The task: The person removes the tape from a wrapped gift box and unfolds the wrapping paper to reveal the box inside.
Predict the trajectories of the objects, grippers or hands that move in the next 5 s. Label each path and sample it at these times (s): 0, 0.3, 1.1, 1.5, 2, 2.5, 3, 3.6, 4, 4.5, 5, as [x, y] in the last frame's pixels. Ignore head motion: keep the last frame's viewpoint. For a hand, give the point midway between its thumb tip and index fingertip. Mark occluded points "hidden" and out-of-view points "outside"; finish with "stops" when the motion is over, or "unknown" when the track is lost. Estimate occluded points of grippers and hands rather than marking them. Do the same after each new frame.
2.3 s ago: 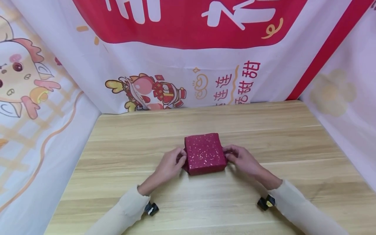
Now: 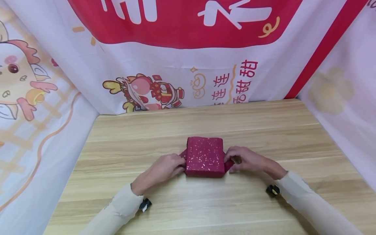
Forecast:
red gold-flecked wrapping paper: [205, 157] [205, 157] [204, 158] [204, 156] [203, 155] [204, 154] [202, 150] [201, 143] [201, 146] [201, 158] [201, 176]
left hand: [182, 169] [182, 168] [180, 167] [178, 168] [176, 176] [182, 166] [186, 151] [184, 143] [182, 146] [180, 170] [180, 182]
right hand: [224, 166] [223, 167] [225, 171] [228, 167] [230, 172] [222, 158] [214, 148] [213, 143] [216, 140] [223, 156] [219, 177]

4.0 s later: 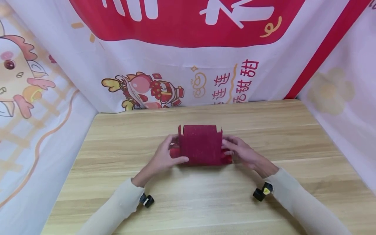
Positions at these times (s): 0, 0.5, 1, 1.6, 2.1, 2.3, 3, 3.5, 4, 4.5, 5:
red gold-flecked wrapping paper: [201, 146] [202, 158] [201, 176] [201, 177] [202, 177] [202, 176] [202, 176] [205, 177] stops
left hand: [183, 146] [180, 170] [180, 182] [180, 177] [181, 172] [180, 164] [184, 143] [185, 140] [179, 133] [170, 122] [179, 131]
right hand: [217, 140] [224, 156] [219, 177] [217, 171] [217, 170] [218, 164] [210, 139] [211, 135] [215, 132] [222, 119] [214, 134]

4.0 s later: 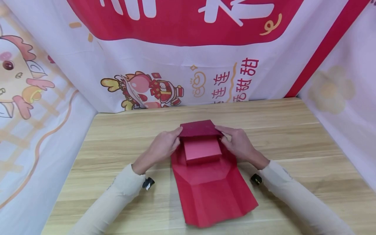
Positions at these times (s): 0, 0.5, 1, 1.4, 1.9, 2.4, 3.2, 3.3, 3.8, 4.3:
left hand: [179, 132] [170, 121] [179, 130] [178, 138] [174, 136] [173, 132] [181, 140] [180, 142] [179, 155] [178, 156]
right hand: [215, 131] [222, 119] [213, 133] [216, 131] [225, 132] [223, 132] [216, 140] [217, 142] [220, 155] [221, 161]

